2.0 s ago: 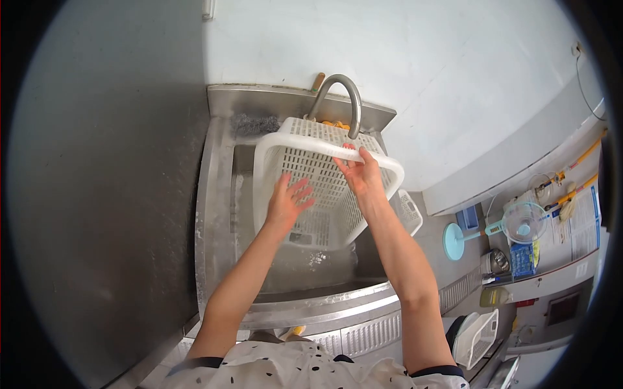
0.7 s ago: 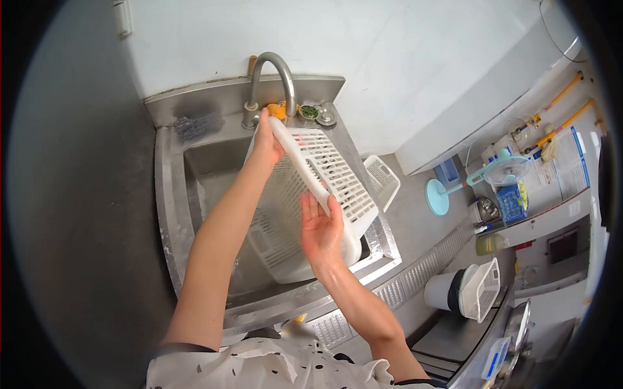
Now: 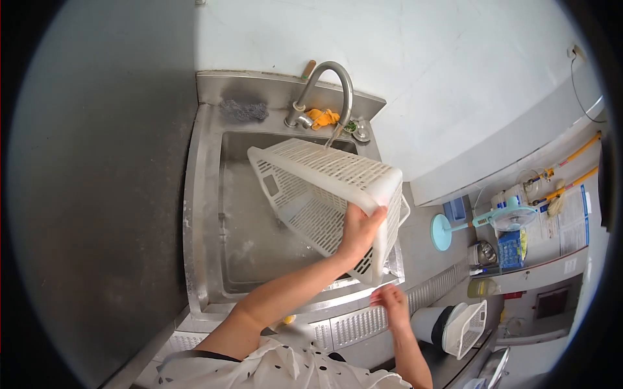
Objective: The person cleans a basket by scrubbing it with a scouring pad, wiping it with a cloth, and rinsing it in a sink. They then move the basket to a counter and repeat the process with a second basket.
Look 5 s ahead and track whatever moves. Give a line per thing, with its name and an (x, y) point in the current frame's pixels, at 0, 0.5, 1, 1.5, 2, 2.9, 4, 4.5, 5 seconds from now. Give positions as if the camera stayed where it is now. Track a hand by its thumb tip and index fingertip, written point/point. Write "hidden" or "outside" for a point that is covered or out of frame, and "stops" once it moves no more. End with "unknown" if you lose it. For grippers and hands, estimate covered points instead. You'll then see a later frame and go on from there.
white slotted plastic basket: (329, 199) (337, 193) (365, 218) (408, 206) (387, 234) (364, 232) (457, 227) (491, 236) (480, 265)
left hand: (385, 210)/(381, 197) (420, 251)/(414, 229) (261, 172)/(271, 183) (322, 138)/(335, 147) (319, 180)/(322, 184) (317, 201)/(324, 200) (525, 218)/(520, 209) (521, 250)/(520, 242) (508, 271)/(503, 268)
right hand: (385, 287)/(377, 291) (370, 223)/(375, 208) (428, 240)/(441, 226) (451, 280)/(462, 274) (414, 316)/(422, 315) (397, 320)/(402, 318) (396, 333)/(404, 325) outside outside

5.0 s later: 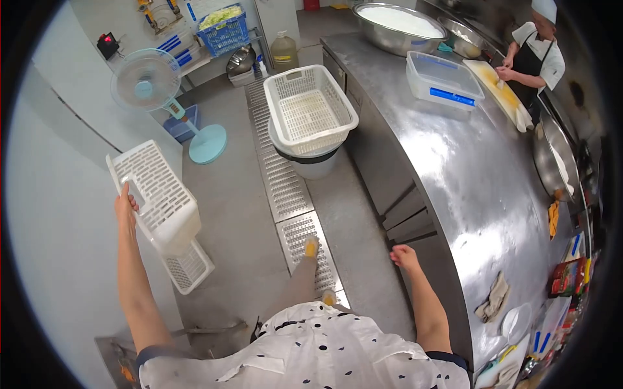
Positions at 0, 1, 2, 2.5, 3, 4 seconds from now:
white slotted plastic basket: (158, 197) (240, 97) (295, 103) stops
white slotted plastic basket: (309, 109) (313, 122) (345, 216) (252, 245) (148, 375) outside
left hand: (126, 182)/(128, 191) (227, 66)/(225, 71) (306, 175)/(294, 162) (243, 285)/(238, 279) outside outside
right hand: (394, 250)/(394, 249) (333, 165)/(343, 165) (354, 278)/(355, 278) (320, 270)/(325, 258) (133, 366)/(120, 338) (166, 376)/(167, 374)

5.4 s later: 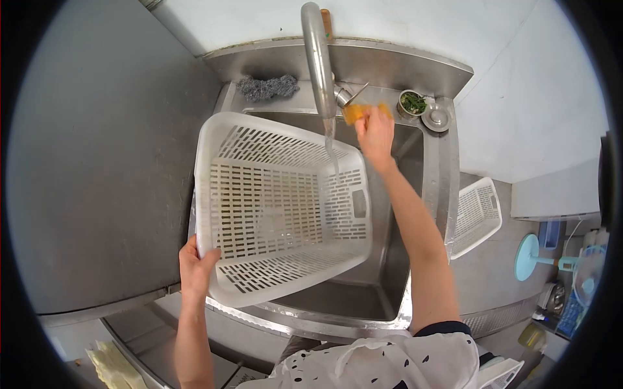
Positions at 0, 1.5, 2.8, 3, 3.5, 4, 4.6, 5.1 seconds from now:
white slotted plastic basket: (280, 208) (290, 225) (271, 214) (276, 214) (258, 227) (257, 223) (258, 203) (251, 205)
orange cloth: (364, 113) (221, 150) (187, 220) (224, 275) (368, 255) (295, 197) (379, 177) (344, 201)
left hand: (217, 251)/(216, 237) (226, 270)/(219, 242) (160, 198)/(208, 187) (209, 184)/(223, 178) (191, 231)/(193, 216) (203, 267)/(195, 242) (203, 249)/(194, 232) (206, 238)/(198, 223)
right hand: (361, 119)/(366, 115) (209, 166)/(215, 148) (186, 228)/(188, 216) (232, 288)/(223, 282) (371, 240)/(369, 236) (304, 206)/(300, 197) (376, 186)/(382, 178) (339, 209)/(349, 202)

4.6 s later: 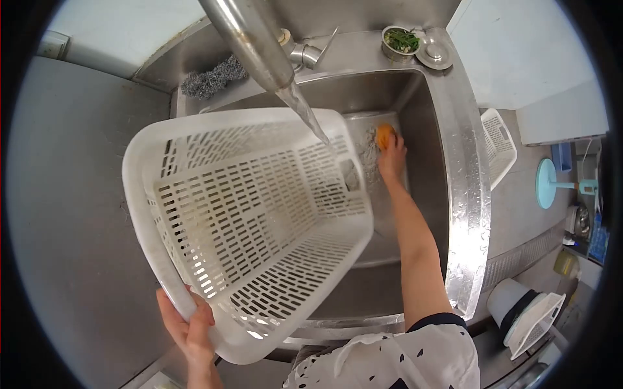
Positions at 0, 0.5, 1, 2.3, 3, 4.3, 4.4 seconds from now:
white slotted plastic basket: (248, 224) (239, 232) (252, 275) (277, 243) (299, 249) (331, 246) (335, 253)
orange cloth: (385, 137) (353, 175) (367, 238) (234, 62) (267, 119) (379, 168) (277, 131)
left hand: (203, 305)/(185, 287) (199, 293)/(184, 277) (231, 300)/(215, 271) (241, 278)/(196, 170) (244, 281)/(201, 167) (278, 259)/(237, 162) (279, 272)/(243, 169)
right hand: (385, 148)/(389, 137) (350, 185)/(359, 174) (374, 250)/(367, 235) (244, 78)/(239, 60) (280, 129)/(278, 110) (379, 199)/(378, 173) (290, 153)/(291, 119)

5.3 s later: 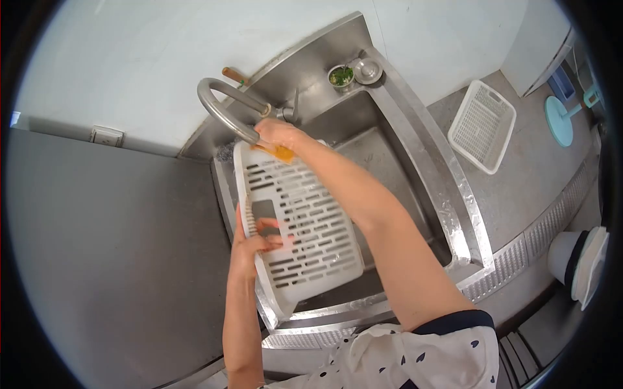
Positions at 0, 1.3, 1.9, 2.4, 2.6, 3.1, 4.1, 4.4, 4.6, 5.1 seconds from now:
white slotted plastic basket: (297, 226) (287, 239) (270, 248) (278, 260) (276, 250) (282, 226) (285, 218) (292, 213) (298, 212) (300, 220)
orange cloth: (278, 152) (322, 159) (256, 173) (332, 177) (354, 178) (340, 173) (248, 238) (277, 276) (280, 293) (354, 253)
left hand: (267, 248)/(247, 197) (234, 238)/(230, 213) (206, 236)/(203, 220) (198, 246)/(197, 239) (190, 248)/(194, 242) (205, 236)/(209, 236) (204, 232)/(207, 235) (210, 232)/(215, 234) (217, 235)/(223, 237) (219, 243)/(226, 245)
right hand: (251, 135)/(254, 141) (312, 167)/(310, 159) (264, 177)/(268, 178) (344, 195)/(349, 200) (350, 167)/(350, 173) (338, 181)/(337, 172) (257, 253)/(251, 244) (275, 296)/(270, 294) (284, 317)/(279, 316) (363, 266)/(358, 263)

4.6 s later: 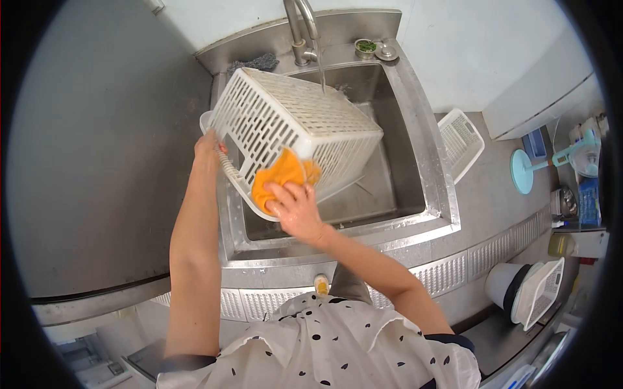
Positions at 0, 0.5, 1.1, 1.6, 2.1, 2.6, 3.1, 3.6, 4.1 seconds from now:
white slotted plastic basket: (290, 139) (288, 149) (266, 161) (269, 163) (256, 160) (259, 167) (299, 155) (303, 152) (303, 152)
orange cloth: (282, 178) (339, 184) (386, 166) (353, 133) stops
left hand: (210, 129)/(215, 134) (208, 139)/(213, 144) (191, 124)/(195, 127) (200, 113)/(203, 117) (162, 127)/(165, 124) (164, 118)/(168, 114) (274, 97)/(271, 77) (314, 200)/(317, 182) (289, 61)/(299, 70)
right hand: (277, 209)/(273, 204) (345, 198)/(340, 195) (369, 159)/(372, 154) (305, 91)/(303, 90) (320, 92)/(316, 81) (326, 100)/(320, 102) (358, 96)/(358, 96) (315, 65)/(314, 69) (315, 57)/(301, 59)

